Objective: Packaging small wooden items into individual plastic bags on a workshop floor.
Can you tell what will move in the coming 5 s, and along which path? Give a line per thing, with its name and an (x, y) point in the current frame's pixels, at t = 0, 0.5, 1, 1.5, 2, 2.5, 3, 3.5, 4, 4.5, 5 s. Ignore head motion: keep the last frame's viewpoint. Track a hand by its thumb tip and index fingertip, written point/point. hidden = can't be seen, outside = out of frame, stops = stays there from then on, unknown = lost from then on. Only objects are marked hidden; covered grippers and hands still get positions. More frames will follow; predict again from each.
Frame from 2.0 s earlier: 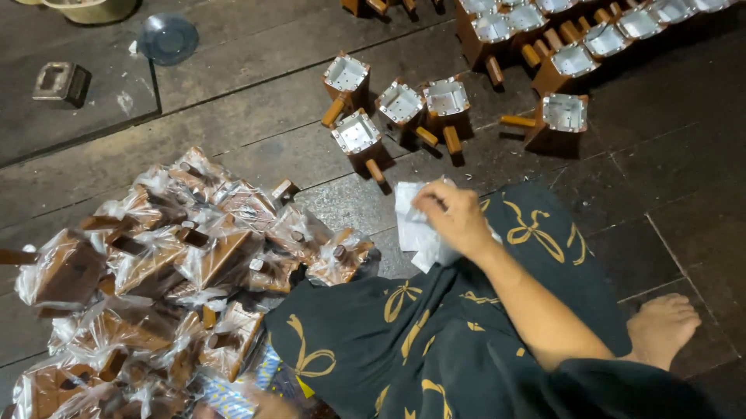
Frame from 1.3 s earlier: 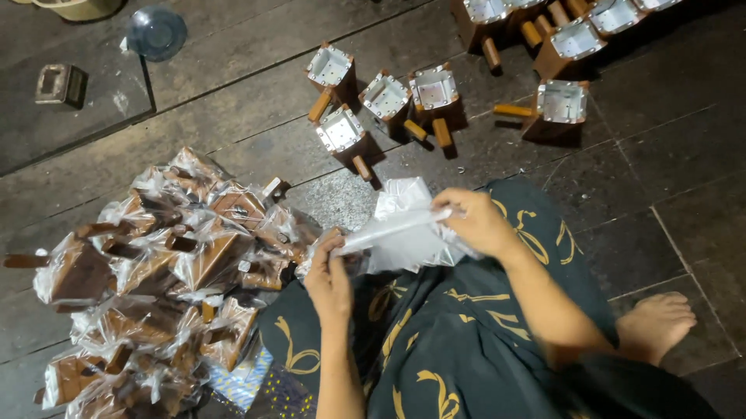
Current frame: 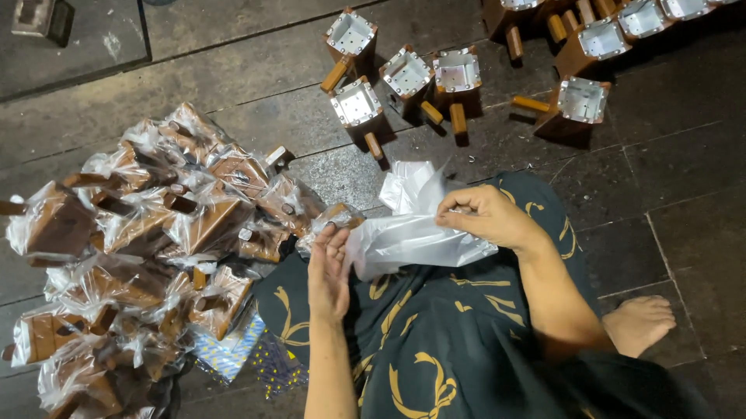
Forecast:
bunch of clear plastic bags: (410, 242) (421, 272) (407, 246) (412, 237) (398, 250) (397, 242) (386, 247) (392, 246) (388, 252) stops
left hand: (313, 242)/(330, 225) (341, 282)/(341, 272) (346, 248)/(350, 264) (382, 259)/(368, 258) (372, 246)/(364, 252) (363, 245)/(356, 246) (364, 244)/(349, 244) (368, 253)/(350, 244) (373, 260)/(348, 232) (368, 252)/(340, 230) (337, 250)/(322, 232)
right hand: (436, 221)/(434, 222) (450, 225)/(449, 226) (431, 199)/(433, 181) (373, 254)/(378, 255) (366, 259)/(368, 252) (363, 258)/(367, 252) (376, 243)/(379, 239) (365, 255)/(363, 244) (370, 253)/(374, 253) (371, 245)/(372, 242) (384, 233)/(385, 237)

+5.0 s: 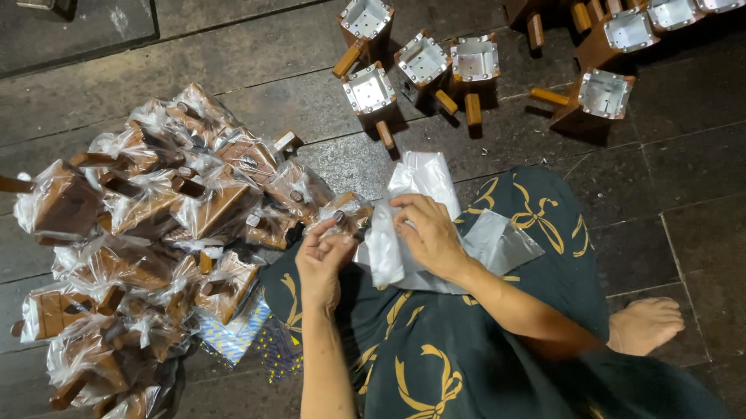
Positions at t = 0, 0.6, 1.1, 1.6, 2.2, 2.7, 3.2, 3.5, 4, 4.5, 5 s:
wooden block with metal top and handle: (598, 102) (598, 102) (598, 102) (598, 102) (598, 102) (598, 102) (598, 102) (598, 102) (586, 108) (543, 126) (449, 260)
bunch of clear plastic bags: (399, 247) (395, 240) (416, 244) hidden hidden hidden hidden hidden hidden hidden hidden
clear plastic bag: hidden hidden (328, 229) (390, 222) (424, 216) (411, 220) (425, 182) (427, 211) (436, 207) (432, 213) (410, 208)
left hand: (349, 239)/(334, 221) (365, 238)/(361, 223) (266, 220)/(256, 219) (381, 212)/(383, 204) (437, 227)/(413, 222) (353, 210)/(349, 210) (385, 227)/(385, 223) (388, 231)/(383, 227) (401, 228)/(398, 229) (382, 211)/(387, 198) (395, 238)/(412, 230)
right hand: (398, 224)/(399, 228) (385, 228)/(390, 232) (413, 254)/(418, 240) (392, 231)/(407, 220) (441, 198)/(438, 173) (463, 206)/(440, 194) (473, 203)/(458, 194) (531, 112)/(520, 118) (543, 112)/(545, 117) (527, 162)/(541, 156) (478, 264)/(435, 201)

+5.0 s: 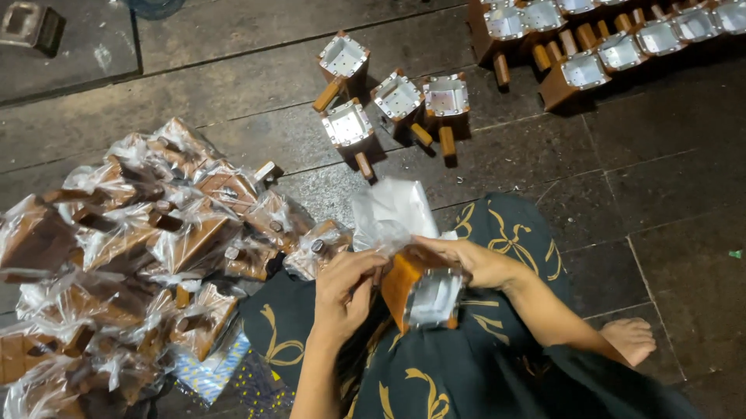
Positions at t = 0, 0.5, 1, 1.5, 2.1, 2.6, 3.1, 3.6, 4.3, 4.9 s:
wooden block with metal top and handle: (422, 289) (419, 263) (405, 261) (394, 259) (393, 259) (393, 258) (404, 255) (406, 250) (401, 250) (408, 248)
clear plastic bag: (385, 239) (372, 237) (370, 250) (384, 258) (383, 260) (388, 262) (402, 258) (402, 251) (399, 254) (405, 251)
left hand: (370, 268)/(386, 260) (351, 268)/(353, 256) (348, 275)/(342, 262) (369, 289)/(359, 277) (379, 294)/(368, 288) (369, 286)/(351, 269) (357, 279)/(360, 281) (352, 234)/(358, 236) (374, 247)/(361, 235) (386, 231)/(383, 214)
right hand: (451, 291)/(411, 229) (436, 282)/(419, 236) (426, 282)/(415, 244) (419, 275)/(419, 229) (415, 258)/(409, 225) (408, 252)/(418, 210) (448, 237)/(455, 241) (428, 208)/(430, 204) (416, 234)/(410, 220) (381, 223)/(378, 214)

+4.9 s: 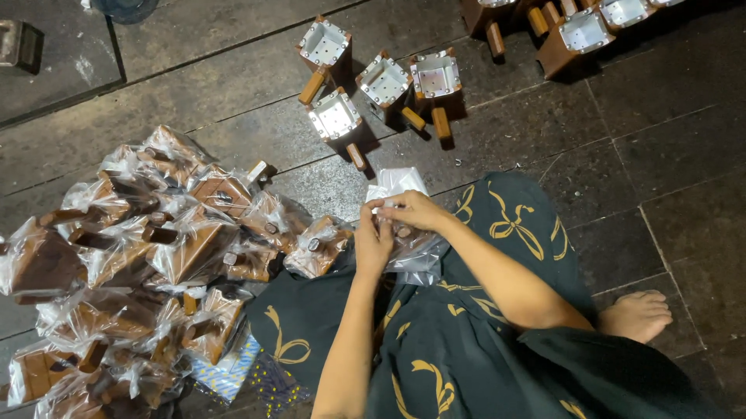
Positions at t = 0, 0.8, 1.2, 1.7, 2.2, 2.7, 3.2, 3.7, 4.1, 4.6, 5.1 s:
left hand: (387, 223)/(382, 205) (375, 227)/(366, 211) (381, 227)/(384, 217) (361, 238)/(360, 238) (380, 221)/(378, 216) (391, 220)/(381, 204) (386, 228)/(375, 216) (374, 226)/(377, 218) (384, 219)/(376, 204) (393, 222)/(377, 191) (392, 220)/(377, 208)
right hand: (380, 215)/(378, 206) (396, 227)/(390, 221) (394, 222)/(388, 220) (431, 218)/(429, 221) (400, 204)/(401, 197) (384, 209)/(383, 208) (410, 216)/(409, 212) (415, 209)/(415, 209) (396, 207)/(400, 200) (381, 213)/(382, 209) (399, 203)/(397, 198)

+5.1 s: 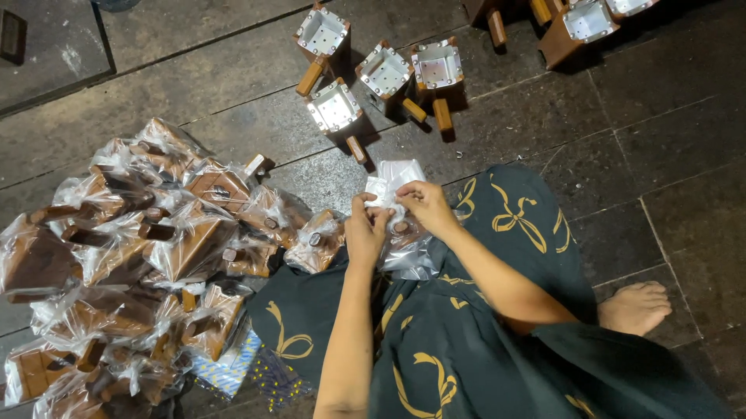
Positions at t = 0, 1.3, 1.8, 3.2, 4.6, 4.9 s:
wooden block with metal top and handle: (404, 235) (401, 236) (399, 231) (141, 305) (149, 316) (149, 316)
bunch of clear plastic bags: (411, 265) (411, 265) (411, 265) (407, 253) (384, 240) (389, 267)
clear plastic bag: (404, 236) (401, 238) (400, 232) (142, 302) (149, 316) (149, 316)
left hand: (393, 213)/(376, 201) (376, 214)/(377, 192) (372, 216)/(369, 203) (120, 308)/(109, 309) (353, 247)/(360, 251) (366, 253)/(370, 261)
right hand: (399, 196)/(397, 190) (389, 225)/(388, 210) (408, 213)/(401, 211) (411, 236)/(408, 218) (384, 240)/(389, 225) (367, 262)/(370, 257)

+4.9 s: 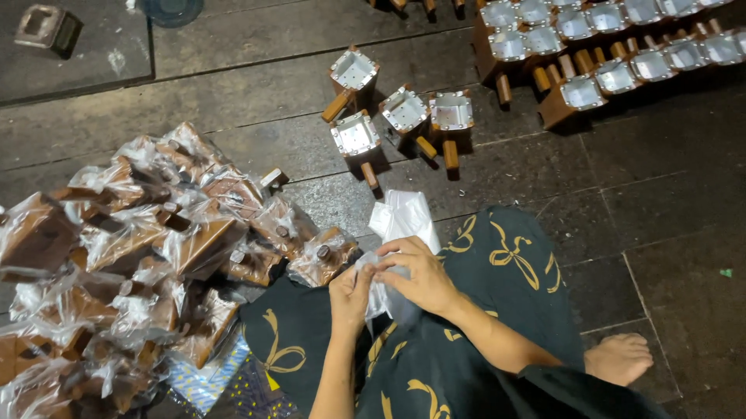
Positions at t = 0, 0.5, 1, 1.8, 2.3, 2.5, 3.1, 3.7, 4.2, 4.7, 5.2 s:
wooden block with metal top and handle: (451, 119) (451, 119) (451, 119) (451, 119) (451, 119) (451, 118) (479, 189) (412, 307) (403, 304) (390, 290) (396, 277)
bunch of clear plastic bags: (390, 289) (395, 264) (410, 247) (410, 239) stops
clear plastic bag: hidden (371, 267) (347, 275) (379, 259) (416, 281) (418, 276) (412, 288) (372, 290) (368, 282) (362, 266) (382, 269)
left hand: (373, 269)/(376, 277) (355, 268)/(347, 266) (307, 262)/(304, 266) (331, 271)/(330, 266) (392, 291)/(376, 289) (380, 275)/(373, 273) (367, 266)/(361, 268) (362, 270)/(360, 268) (370, 285)/(368, 284) (354, 290)/(357, 294) (379, 288)/(382, 291)
right hand: (377, 275)/(379, 271) (399, 253)/(402, 255) (424, 247)/(429, 231) (428, 234)/(408, 220) (439, 156)/(473, 129) (440, 148)/(463, 138) (490, 231)/(490, 207) (440, 323)/(422, 261) (426, 315)/(403, 263) (420, 301)/(410, 251) (430, 289)/(426, 248)

